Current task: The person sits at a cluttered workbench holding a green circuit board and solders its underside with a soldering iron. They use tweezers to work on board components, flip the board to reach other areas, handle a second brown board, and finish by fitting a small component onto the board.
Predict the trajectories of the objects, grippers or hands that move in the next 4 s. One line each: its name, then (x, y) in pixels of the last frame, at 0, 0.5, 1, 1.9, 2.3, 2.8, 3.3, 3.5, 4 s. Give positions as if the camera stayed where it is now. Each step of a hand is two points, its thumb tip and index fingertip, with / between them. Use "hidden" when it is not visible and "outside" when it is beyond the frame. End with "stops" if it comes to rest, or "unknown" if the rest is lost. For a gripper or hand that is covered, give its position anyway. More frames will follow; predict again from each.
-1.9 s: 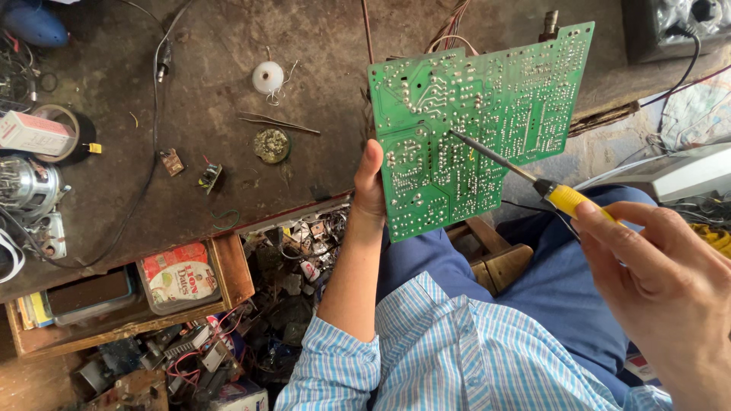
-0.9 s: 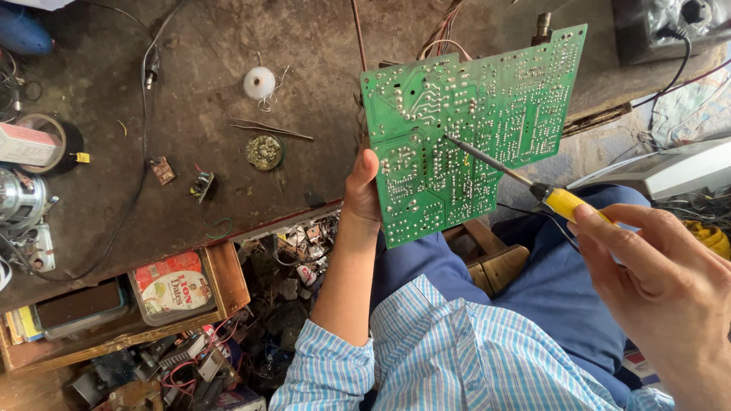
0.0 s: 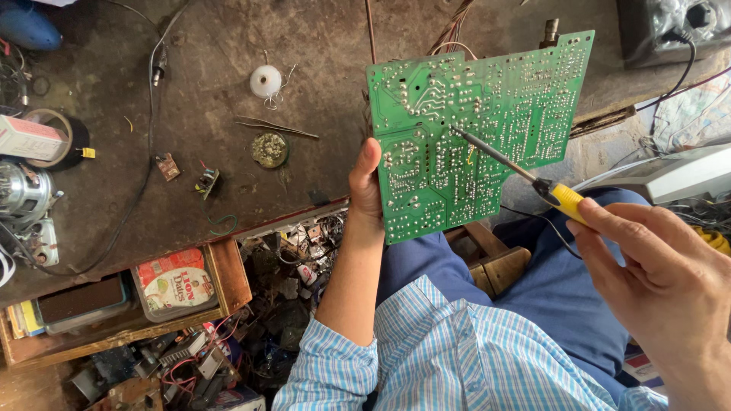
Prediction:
yellow-handled soldering iron: (549, 191) (538, 175) (540, 171) (547, 177) (546, 172) (550, 175) (593, 166) (632, 163) (617, 181)
left hand: (368, 144)/(413, 125) (358, 116)/(402, 106) (364, 112)/(407, 105) (363, 106)/(413, 99) (359, 109)/(415, 99) (358, 110)/(413, 99) (360, 111)/(413, 103) (365, 115)/(421, 105) (370, 112)/(425, 101)
right hand: (579, 224)/(588, 192) (570, 200)/(576, 177) (572, 195)/(574, 177) (578, 203)/(592, 174) (576, 200)/(584, 175) (587, 203)/(595, 177) (622, 206)/(644, 178) (649, 200)/(676, 186) (646, 216)/(666, 190)

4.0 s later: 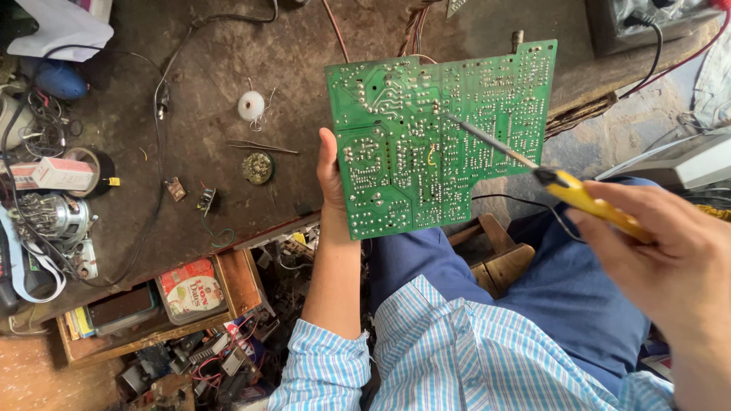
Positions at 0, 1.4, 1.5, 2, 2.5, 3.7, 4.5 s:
green circuit board: (439, 139) (437, 136) (438, 136) (439, 138) (441, 140) (442, 139) (458, 134)
yellow-handled soldering iron: (552, 179) (494, 186) (494, 187) (521, 195) (500, 202) (502, 195) (607, 202)
left hand: (320, 131)/(376, 114) (322, 129)/(383, 111) (323, 130)/(382, 112) (325, 129)/(379, 114) (328, 130)/(385, 116) (329, 129)/(382, 114) (336, 125)/(385, 111)
right hand: (582, 214)/(598, 186) (521, 222)/(527, 189) (518, 221)/(524, 186) (544, 231)/(561, 202) (523, 237)/(536, 208) (528, 230)/(539, 202) (612, 225)/(628, 206)

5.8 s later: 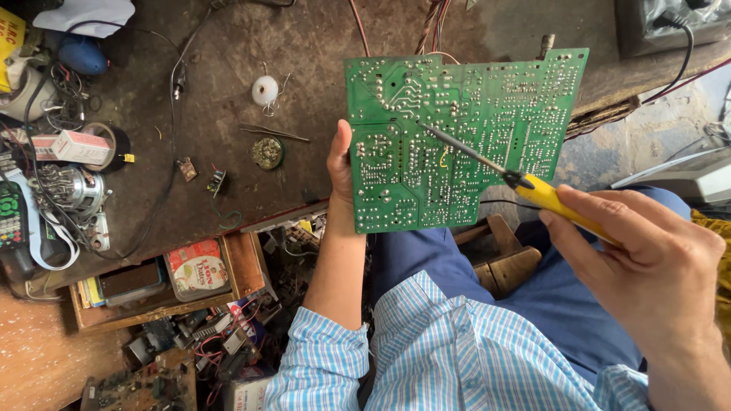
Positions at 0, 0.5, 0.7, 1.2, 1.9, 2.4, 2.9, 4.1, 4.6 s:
green circuit board: (459, 137) (462, 136) (464, 137) (468, 130) (423, 141) (399, 142) (398, 142) (408, 143) (444, 135)
yellow-handled soldering iron: (520, 183) (700, 197) (585, 204) (614, 202) (679, 197) (526, 178) (518, 183) (533, 183) (538, 206)
right hand: (553, 218)/(566, 188) (666, 244)/(680, 223) (568, 232)/(567, 213) (502, 136)/(501, 126) (661, 226)/(660, 221) (541, 204)/(559, 188) (530, 206)/(547, 192) (555, 216)/(572, 202) (521, 240)/(527, 217)

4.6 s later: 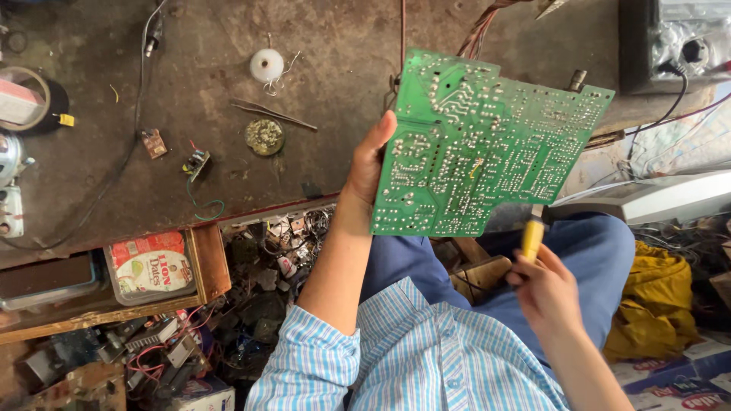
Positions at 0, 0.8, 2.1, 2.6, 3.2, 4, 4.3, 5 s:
green circuit board: (482, 148) (497, 132) (474, 125) (475, 129) (477, 134) (473, 134) (491, 115) (488, 125)
wooden tool drawer: (604, 139) hidden (574, 158) (524, 194) (518, 226) (497, 217) stops
left hand: (386, 112)/(433, 116) (415, 102)/(455, 106) (380, 93)/(422, 87) (383, 94)/(421, 89) (377, 101)/(412, 100) (359, 104)/(386, 104) (389, 95)/(424, 90) (395, 96)/(435, 87)
right hand: (518, 256)/(521, 234) (469, 138)/(473, 124) (490, 213)/(480, 184) (500, 243)/(488, 229) (514, 266)/(532, 226) (528, 218)/(519, 206) (519, 212)/(499, 202) (510, 216)/(503, 205)

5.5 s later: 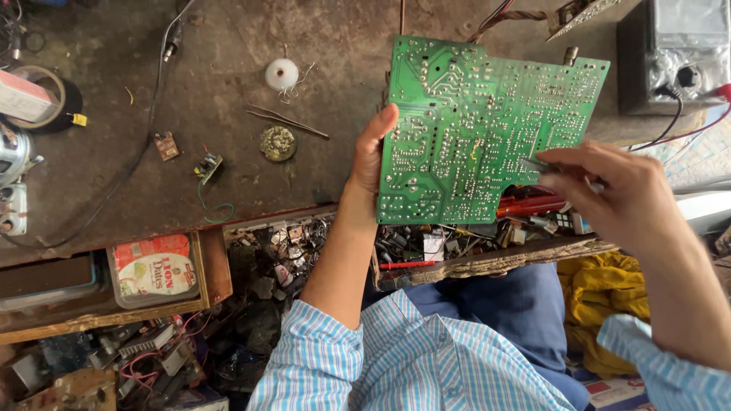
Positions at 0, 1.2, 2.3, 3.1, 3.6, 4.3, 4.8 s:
metal tweezers: (560, 172) (499, 114) (496, 114) (577, 86) (566, 164) (475, 157) (466, 157)
right hand: (550, 183)/(548, 160) (483, 120)/(487, 106) (488, 124)/(490, 108) (577, 96)/(581, 94) (558, 164)/(560, 160) (477, 161)/(482, 149) (475, 167)/(478, 150)

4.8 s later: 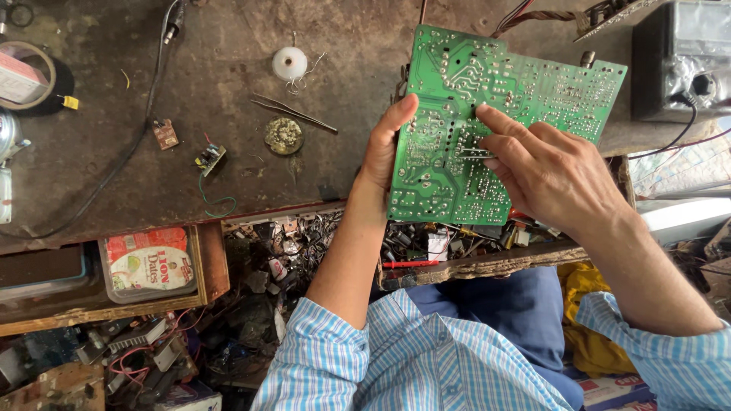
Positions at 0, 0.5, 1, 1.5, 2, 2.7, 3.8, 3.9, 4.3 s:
green circuit board: (497, 129) (496, 129) (496, 128) (498, 128) (498, 127) (498, 135) (620, 210) (588, 229) (573, 184)
metal tweezers: (484, 154) (593, 107) (524, 113) (531, 118) (536, 136) (564, 241) hidden hidden hidden
left hand: (410, 93)/(453, 93) (411, 97)/(454, 93) (410, 97)/(452, 95) (409, 93)/(452, 94) (407, 94)/(449, 90) (411, 103)/(414, 102) (555, 377)/(559, 273) (586, 341)/(537, 225) (577, 266)/(501, 186)
right hand: (493, 165)/(497, 147) (575, 98)/(575, 99) (532, 104)/(545, 103) (524, 112)/(530, 112) (519, 142)/(528, 136) (556, 246)/(557, 224) (621, 335)/(640, 309) (636, 353)/(646, 318) (713, 290)/(719, 238)

